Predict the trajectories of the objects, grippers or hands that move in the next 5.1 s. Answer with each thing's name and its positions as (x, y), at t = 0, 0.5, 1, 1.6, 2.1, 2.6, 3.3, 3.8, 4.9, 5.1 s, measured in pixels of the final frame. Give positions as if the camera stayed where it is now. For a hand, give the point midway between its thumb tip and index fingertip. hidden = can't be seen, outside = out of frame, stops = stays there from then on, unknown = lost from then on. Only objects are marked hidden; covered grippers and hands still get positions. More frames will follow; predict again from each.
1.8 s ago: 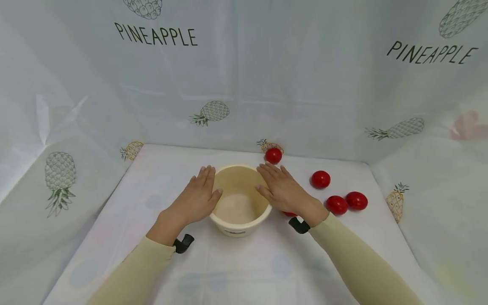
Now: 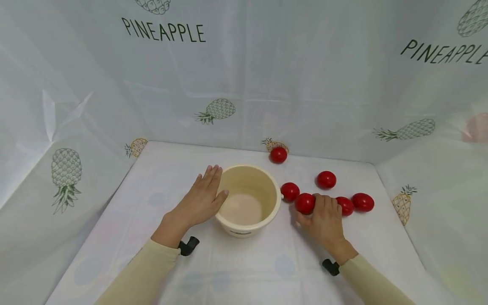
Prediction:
red plastic egg: (306, 203) (308, 186) (260, 183) (241, 199) (242, 201) (236, 212) (247, 216) stops
red plastic egg: (289, 192) (289, 192) (289, 192) (289, 192) (289, 192) (289, 192) (289, 192) (289, 192) (297, 188) (299, 189)
right hand: (310, 208) (314, 189) (264, 187) (242, 202) (243, 204) (243, 205) (253, 185) (293, 175) (300, 192) (304, 192)

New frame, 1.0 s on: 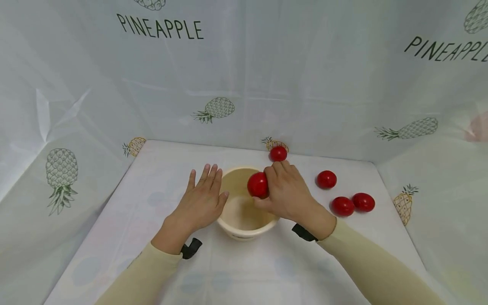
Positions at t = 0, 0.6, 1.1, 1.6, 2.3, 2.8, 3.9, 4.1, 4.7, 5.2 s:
red plastic egg: (259, 185) (240, 200) (241, 202) (235, 213) (246, 218) stops
red plastic egg: (290, 192) (290, 192) (290, 192) (290, 192) (290, 192) (290, 192) (297, 188) (300, 189) (302, 175) (250, 181)
right hand: (264, 188) (241, 203) (242, 205) (242, 206) (253, 185) (293, 175) (301, 192) (304, 192) (307, 178) (254, 183)

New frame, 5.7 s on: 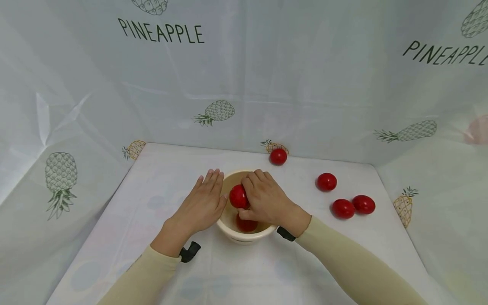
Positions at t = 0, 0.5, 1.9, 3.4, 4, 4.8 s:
red plastic egg: (240, 197) (239, 198) (232, 216) stops
red plastic egg: (278, 157) (278, 157) (278, 157) (280, 158) (285, 161) (251, 189)
right hand: (243, 197) (241, 198) (273, 158) (285, 159) (291, 162) (256, 189)

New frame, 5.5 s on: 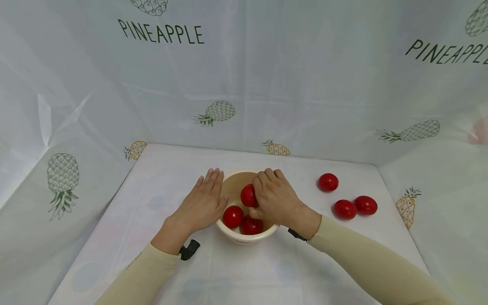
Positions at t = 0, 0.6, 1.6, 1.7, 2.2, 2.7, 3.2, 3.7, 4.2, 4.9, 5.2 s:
red plastic egg: (252, 196) (255, 208) stops
red plastic egg: (328, 182) (328, 182) (328, 182) (328, 182) (328, 182) (327, 182) (320, 183) (309, 177) (296, 166) (250, 187) (248, 188)
right hand: (256, 196) (256, 195) (315, 171) (322, 173) (337, 182) (335, 183) (328, 185) (317, 179) (305, 168) (257, 188) (255, 190)

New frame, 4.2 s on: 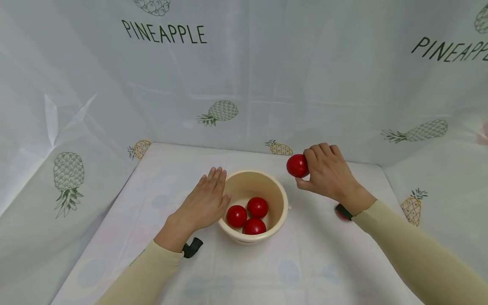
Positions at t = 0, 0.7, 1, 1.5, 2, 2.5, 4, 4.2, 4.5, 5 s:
red plastic egg: (298, 166) (253, 187) (251, 188) (240, 201) stops
red plastic egg: (344, 213) (344, 213) (344, 213) (344, 213) (344, 213) hidden (343, 208) (342, 209) (341, 206) (329, 198)
right hand: (307, 168) (259, 188) (257, 190) (257, 188) (268, 182) (322, 184) (353, 211) (350, 212) (349, 208) (339, 201)

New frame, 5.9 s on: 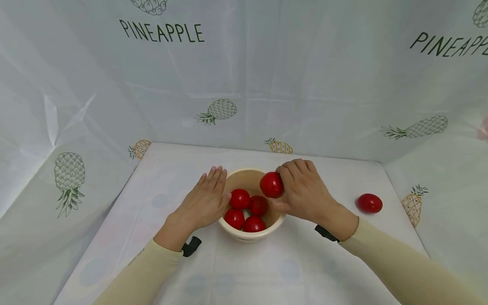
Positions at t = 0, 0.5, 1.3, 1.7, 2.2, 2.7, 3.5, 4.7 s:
red plastic egg: (272, 185) (263, 197) (262, 197) (254, 214) stops
right hand: (279, 185) (268, 198) (268, 199) (267, 199) (293, 182) (353, 188) (378, 211) unknown

